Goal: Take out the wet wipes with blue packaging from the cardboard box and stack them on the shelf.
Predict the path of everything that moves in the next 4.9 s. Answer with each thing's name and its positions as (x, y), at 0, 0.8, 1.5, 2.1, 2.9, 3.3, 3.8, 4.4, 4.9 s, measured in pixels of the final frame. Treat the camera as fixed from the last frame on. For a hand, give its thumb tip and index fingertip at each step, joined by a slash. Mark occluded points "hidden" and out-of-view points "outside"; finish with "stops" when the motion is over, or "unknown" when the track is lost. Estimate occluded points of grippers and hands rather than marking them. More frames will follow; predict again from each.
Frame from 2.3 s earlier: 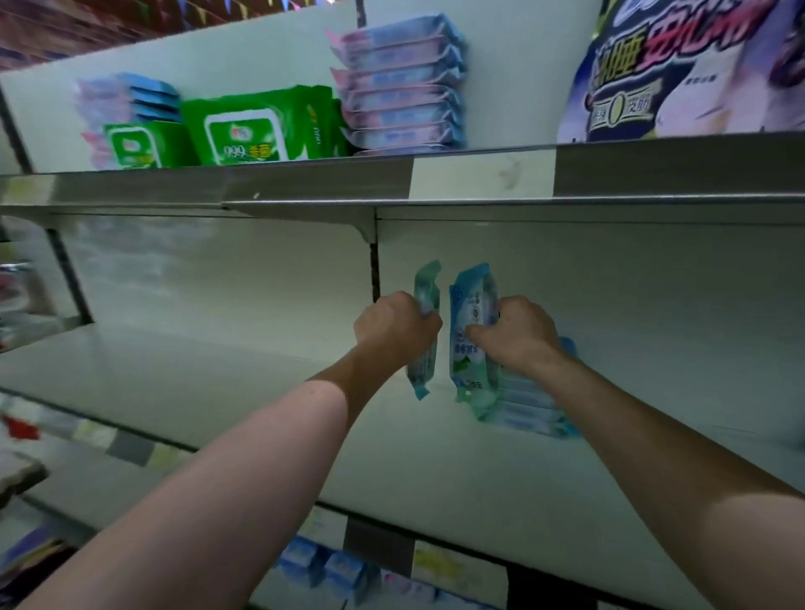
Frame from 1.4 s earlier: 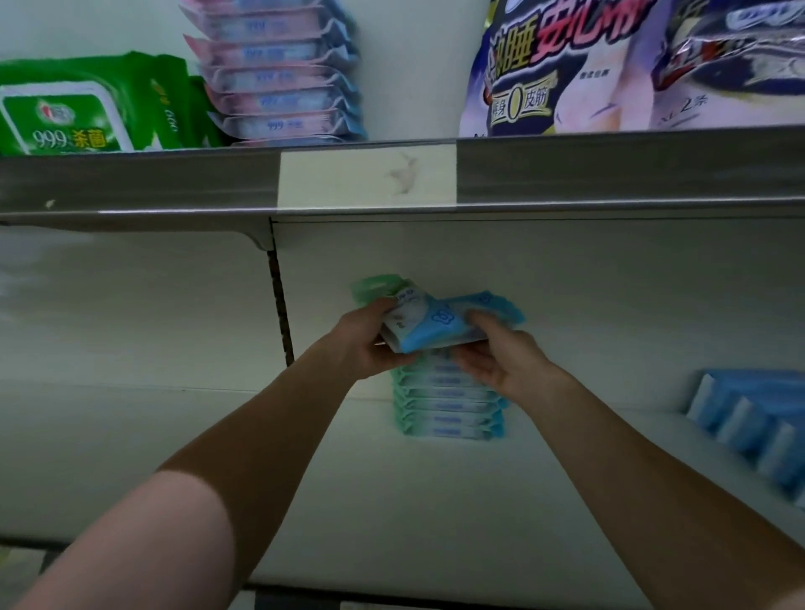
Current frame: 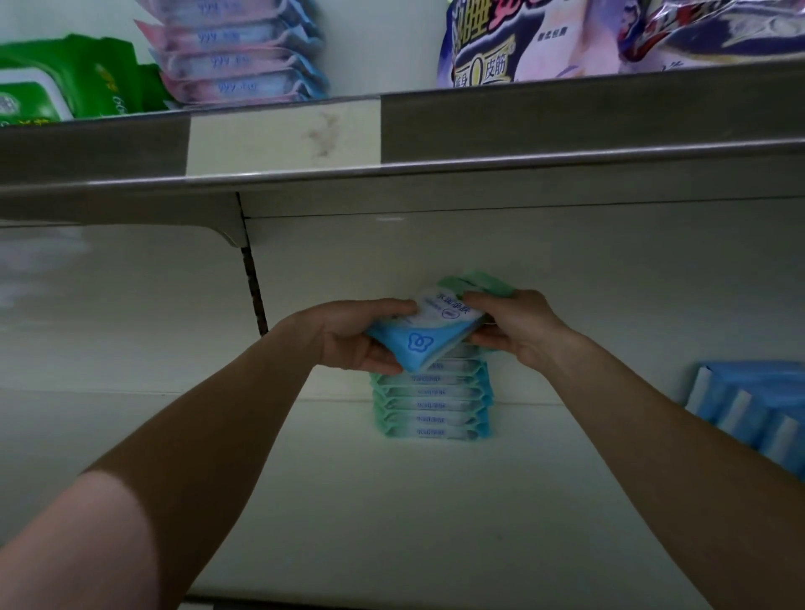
green and blue wet wipes pack: (434, 323) (429, 360) (400, 368) (395, 372) (371, 356) (383, 379) (379, 385) (369, 376) (369, 376)
left hand: (416, 313)/(416, 331) (399, 319)/(399, 317) (393, 343)/(404, 306) (400, 346)/(407, 312) (387, 287)/(399, 313) (369, 321)/(367, 333) (413, 334)/(415, 313) (415, 368)/(412, 296) (412, 360)/(412, 297)
right hand: (459, 298)/(464, 302) (484, 323)/(489, 334) (453, 338)/(452, 311) (467, 316)/(460, 315) (457, 295)/(467, 295) (479, 310)/(468, 306) (434, 345)/(442, 327) (455, 370)/(449, 303) (435, 361)/(423, 313)

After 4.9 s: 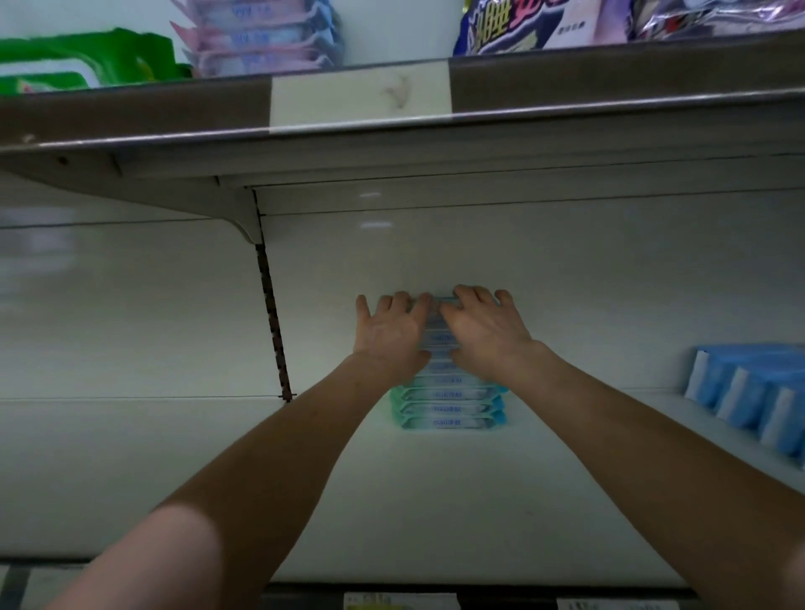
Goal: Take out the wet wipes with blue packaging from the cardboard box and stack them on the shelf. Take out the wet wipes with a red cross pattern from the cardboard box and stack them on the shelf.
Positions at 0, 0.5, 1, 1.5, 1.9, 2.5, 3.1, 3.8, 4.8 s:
left hand: (429, 348)/(427, 288) (302, 361)/(291, 312) outside unknown
right hand: (453, 347)/(439, 302) (316, 362)/(306, 329) outside unknown

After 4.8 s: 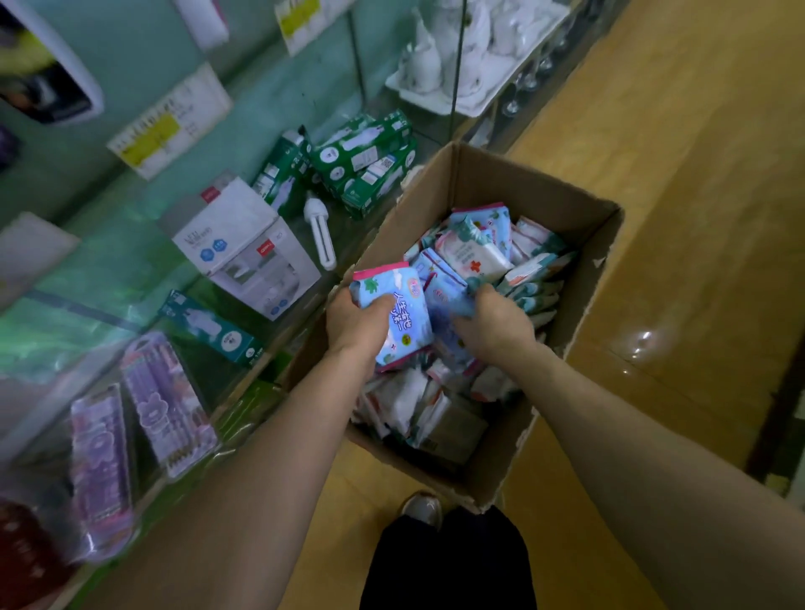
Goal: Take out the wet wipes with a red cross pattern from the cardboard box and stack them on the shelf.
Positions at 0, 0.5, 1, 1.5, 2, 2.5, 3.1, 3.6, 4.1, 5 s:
blue wipes pack with pink edges: (394, 313) (537, 202) hidden hidden hidden hidden hidden hidden hidden hidden
blue wipes pack with pink edges: (450, 321) (786, 224) hidden hidden hidden hidden hidden hidden hidden hidden
left hand: (390, 293)/(372, 292) (546, 206)/(522, 189) unknown
right hand: (456, 310)/(474, 301) (738, 253)/(752, 242) unknown

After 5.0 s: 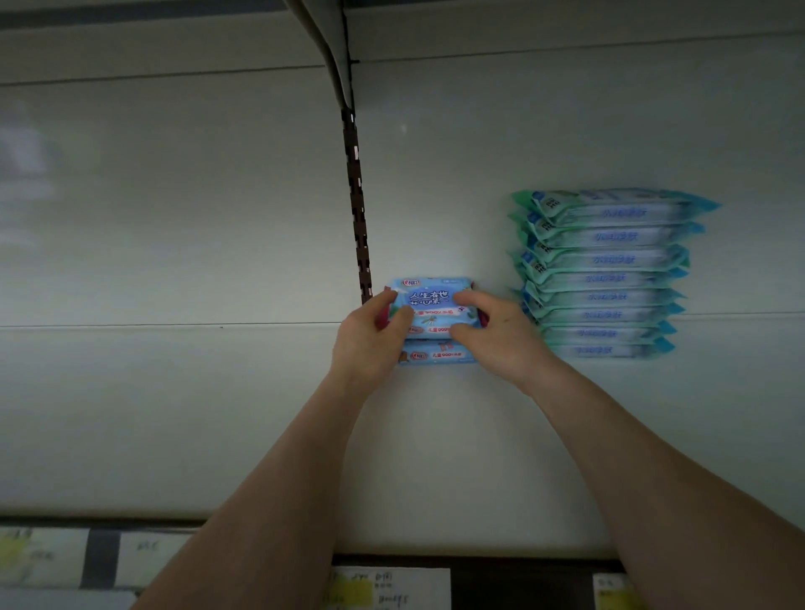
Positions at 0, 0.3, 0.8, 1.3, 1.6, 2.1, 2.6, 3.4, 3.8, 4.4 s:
blue wipes pack with pink edges: (431, 306) (432, 313) (441, 312) (457, 314) (455, 313) (452, 310) (462, 311) (462, 311) (462, 311) hidden
left hand: (410, 304)/(395, 288) (420, 355)/(406, 302) (408, 349)/(400, 299) (432, 347)/(425, 301) (439, 344)/(432, 303) (439, 335)/(437, 308) (426, 347)/(422, 298) (174, 396)/(174, 345) unknown
right hand: (453, 325)/(450, 293) (459, 349)/(447, 306) (465, 325)/(455, 302) (487, 338)/(486, 298) (479, 334)/(474, 306) (471, 326)/(468, 307) (462, 366)/(451, 334) (224, 373)/(225, 364) outside unknown

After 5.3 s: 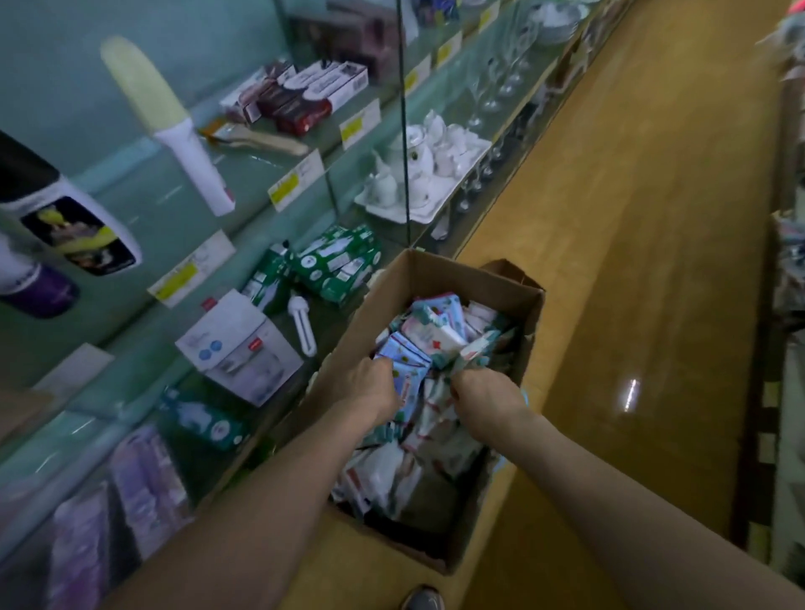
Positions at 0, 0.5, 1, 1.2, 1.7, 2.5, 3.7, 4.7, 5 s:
blue wipes pack with pink edges: (404, 384) (404, 384) (396, 398) (396, 407) (388, 413) (519, 309) hidden hidden hidden
blue wipes pack with pink edges: (402, 353) (402, 353) (402, 353) (402, 353) (393, 364) (566, 303) hidden hidden hidden
left hand: (390, 386)/(386, 373) (388, 389)/(373, 352) (394, 391)/(375, 363) (401, 394)/(374, 366) (395, 412)/(377, 390) (523, 294)/(493, 270) unknown
right hand: (461, 391)/(459, 396) (414, 385)/(405, 355) (413, 377)/(405, 354) (416, 372)/(412, 352) (411, 371)/(416, 352) (600, 298)/(612, 303) unknown

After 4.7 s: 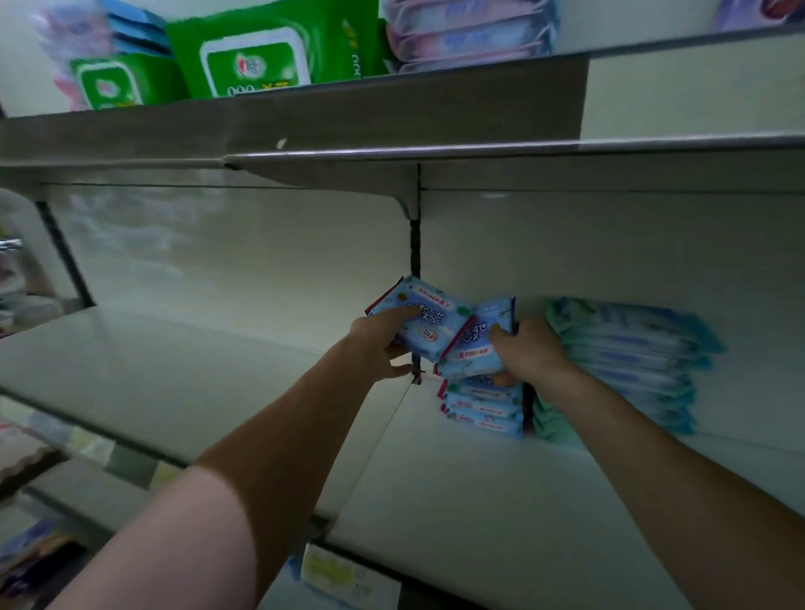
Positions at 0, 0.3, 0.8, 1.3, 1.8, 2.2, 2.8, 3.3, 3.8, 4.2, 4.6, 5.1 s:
blue wipes pack with pink edges: (421, 317) (456, 324) (461, 330) (461, 342) (444, 342) (457, 354) (463, 345) (487, 348) (491, 353) (495, 354) (487, 352) (462, 354)
blue wipes pack with pink edges: (479, 342) (485, 361) (498, 372) (489, 385) (493, 390) stops
left hand: (425, 318)/(410, 321) (457, 320)/(452, 323) (462, 327)/(451, 327) (462, 339)/(453, 337) (437, 329)/(446, 340) (459, 337)/(461, 351) (446, 343)/(443, 343) (474, 347)/(459, 341) (483, 359)/(465, 340) (487, 389)/(486, 340) (471, 385)/(478, 332) (433, 377)/(433, 348)
right hand: (491, 328)/(494, 349) (507, 342)/(500, 350) (518, 364)/(518, 378) (496, 385)/(504, 376) (515, 336)/(500, 348) (496, 333)/(487, 349) (498, 337)/(498, 346) (515, 365)/(516, 349) (519, 374)/(503, 353) (515, 395)/(508, 360) (509, 369)/(505, 353) (470, 366)/(465, 356)

